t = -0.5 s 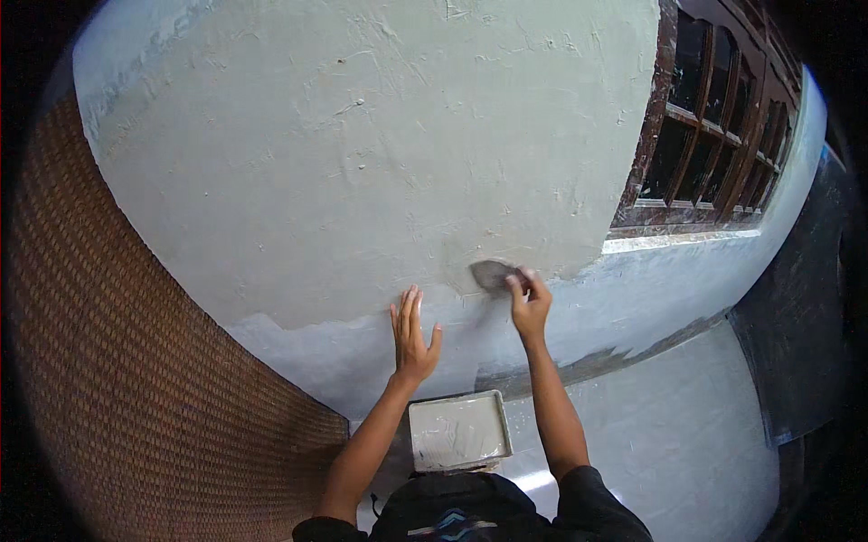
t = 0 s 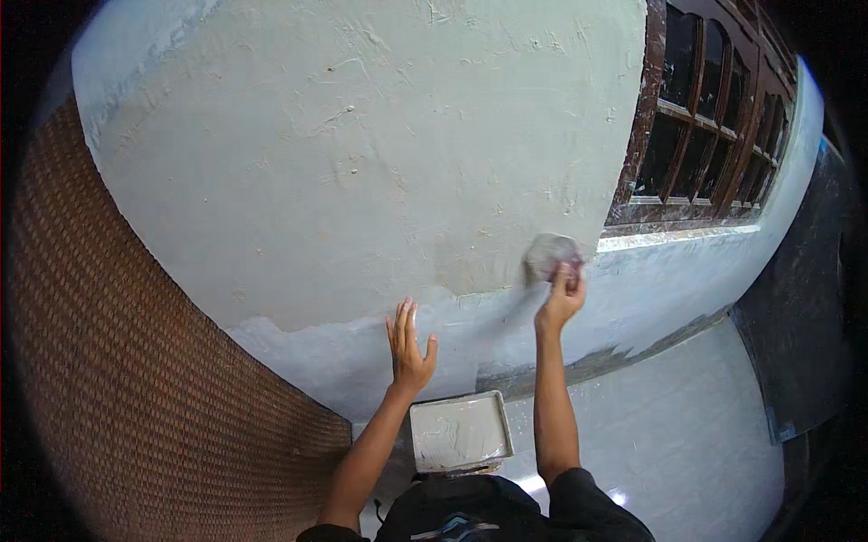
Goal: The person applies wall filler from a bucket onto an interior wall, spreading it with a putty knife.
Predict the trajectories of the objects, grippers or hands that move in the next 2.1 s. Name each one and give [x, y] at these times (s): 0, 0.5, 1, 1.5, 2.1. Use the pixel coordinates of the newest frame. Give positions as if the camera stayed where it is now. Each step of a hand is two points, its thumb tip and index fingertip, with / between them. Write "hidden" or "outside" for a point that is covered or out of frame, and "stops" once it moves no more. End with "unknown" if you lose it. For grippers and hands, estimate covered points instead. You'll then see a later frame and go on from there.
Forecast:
putty knife: [556, 259] [537, 275] [544, 275] [549, 275] [565, 283]
right hand: [564, 265]/[571, 259] [546, 280]/[551, 273] [551, 284]/[554, 277] [557, 283]/[564, 276] [573, 290]/[582, 284]

